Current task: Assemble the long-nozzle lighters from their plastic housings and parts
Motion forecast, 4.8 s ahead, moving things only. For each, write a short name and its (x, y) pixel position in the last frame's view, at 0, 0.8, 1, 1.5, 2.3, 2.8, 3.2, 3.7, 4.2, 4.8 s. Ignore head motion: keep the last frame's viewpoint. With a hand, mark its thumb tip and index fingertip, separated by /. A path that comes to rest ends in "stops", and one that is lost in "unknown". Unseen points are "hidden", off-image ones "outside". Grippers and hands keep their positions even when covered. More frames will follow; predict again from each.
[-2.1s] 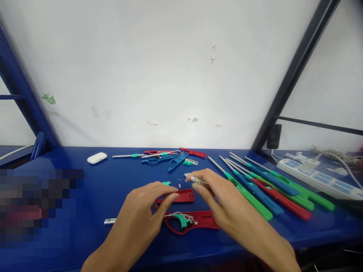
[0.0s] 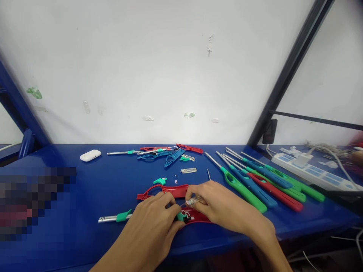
clear plastic fuel tank: (195, 201) (195, 201) (195, 200) (194, 198) (194, 194) (193, 195) (192, 195) (193, 193) stops
left hand: (177, 218)/(179, 222) (178, 221)/(183, 224) (177, 221)/(182, 226) (176, 219)/(185, 210) (177, 216)/(181, 223) stops
right hand: (194, 201)/(197, 211) (192, 201)/(196, 211) (193, 200)/(195, 211) (193, 199)/(193, 206) (195, 194)/(187, 199) (196, 195)/(186, 201) (195, 196)/(186, 201) (196, 195)/(188, 200) stops

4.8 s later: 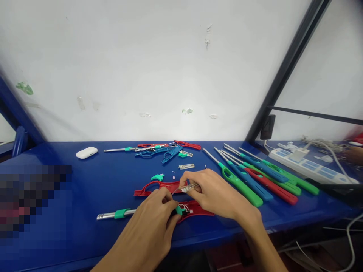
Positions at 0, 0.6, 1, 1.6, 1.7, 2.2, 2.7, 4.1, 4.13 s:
left hand: (174, 209)/(178, 217) (175, 209)/(181, 214) (175, 209)/(181, 214) (175, 209)/(182, 206) (175, 210)/(183, 197) (175, 207)/(180, 211) (176, 206)/(182, 210) (171, 191)/(178, 195) (171, 191)/(177, 195)
right hand: (195, 189)/(187, 195) (194, 189)/(188, 195) (193, 188)/(187, 194) (193, 188)/(187, 194) (193, 188)/(187, 193) (194, 187)/(188, 193) (194, 188)/(188, 195) (185, 195)/(183, 190) (184, 197)/(183, 189)

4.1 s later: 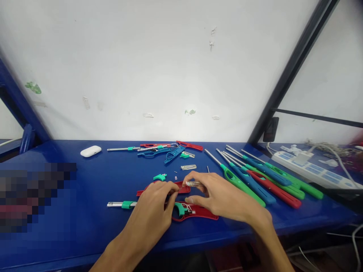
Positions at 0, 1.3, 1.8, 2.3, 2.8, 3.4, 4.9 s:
clear plastic fuel tank: (194, 184) (195, 188) (194, 188) (195, 187) (195, 187) (195, 188) (193, 192)
right hand: (187, 197)/(185, 189) (188, 190)/(192, 204) (189, 189)/(191, 203) (190, 188)/(189, 200) (189, 189)/(189, 200) (189, 189)/(188, 199) (188, 194)/(186, 202)

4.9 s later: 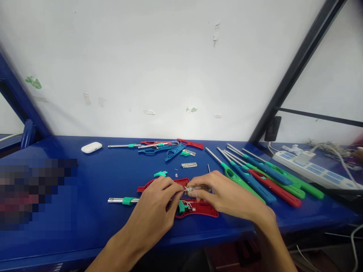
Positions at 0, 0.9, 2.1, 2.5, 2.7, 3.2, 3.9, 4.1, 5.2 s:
clear plastic fuel tank: (194, 190) (194, 192) (198, 188) (196, 187) (199, 193) (200, 202) stops
left hand: (179, 189)/(186, 195) (181, 192)/(187, 199) (180, 187)/(188, 188) (181, 190)/(191, 189) (181, 191)/(190, 192) (180, 208)/(187, 209) (180, 209)/(186, 193) (180, 209)/(185, 191) (181, 214)/(192, 204)
right hand: (189, 191)/(187, 199) (188, 193)/(186, 202) (194, 192)/(191, 189) (196, 183)/(192, 191) (199, 186)/(196, 195) (202, 194)/(198, 204) (204, 202)/(194, 199) stops

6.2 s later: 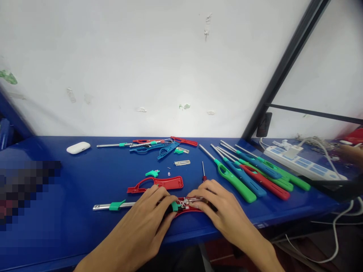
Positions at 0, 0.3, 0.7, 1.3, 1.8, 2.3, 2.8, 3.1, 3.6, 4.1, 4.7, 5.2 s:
left hand: (170, 212)/(182, 206) (171, 211)/(181, 209) (170, 210)/(181, 210) (159, 212)/(177, 217) (168, 204)/(178, 190) (172, 206)/(183, 200) (166, 208)/(184, 207) (160, 210)/(185, 205) (164, 210)/(185, 208) (163, 211)/(183, 209) (168, 209)/(183, 197) (138, 180)/(147, 181)
right hand: (194, 199)/(187, 200) (194, 200)/(194, 206) (193, 200)/(193, 206) (196, 200)/(191, 205) (195, 200)/(190, 203) (195, 202)/(191, 206) (194, 202)/(191, 205) (194, 202)/(191, 204) (194, 202)/(190, 205) (194, 202)/(190, 205) (200, 195)/(193, 203) (172, 189)/(166, 175)

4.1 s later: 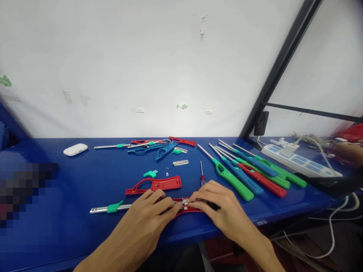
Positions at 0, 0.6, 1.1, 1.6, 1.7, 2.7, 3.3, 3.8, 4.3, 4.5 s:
red lighter body with nozzle and green trigger: (176, 207) (173, 207) (169, 207) stops
red housing half shell: (157, 184) (157, 184) (155, 185) (161, 181) (165, 175) (177, 201) (179, 204) stops
left hand: (161, 211)/(182, 209) (166, 209)/(181, 197) (136, 181)/(145, 182) (135, 181)/(140, 186) (140, 179)/(145, 177) (150, 203)/(158, 202) (152, 205)/(160, 209) stops
right hand: (192, 201)/(188, 204) (198, 195)/(190, 202) (170, 189)/(164, 176) (178, 174)/(173, 177) (181, 171)/(178, 174) (186, 205)/(184, 191) (193, 214)/(186, 198) (191, 214)/(184, 201) (191, 215)/(185, 201) (188, 216)/(185, 203)

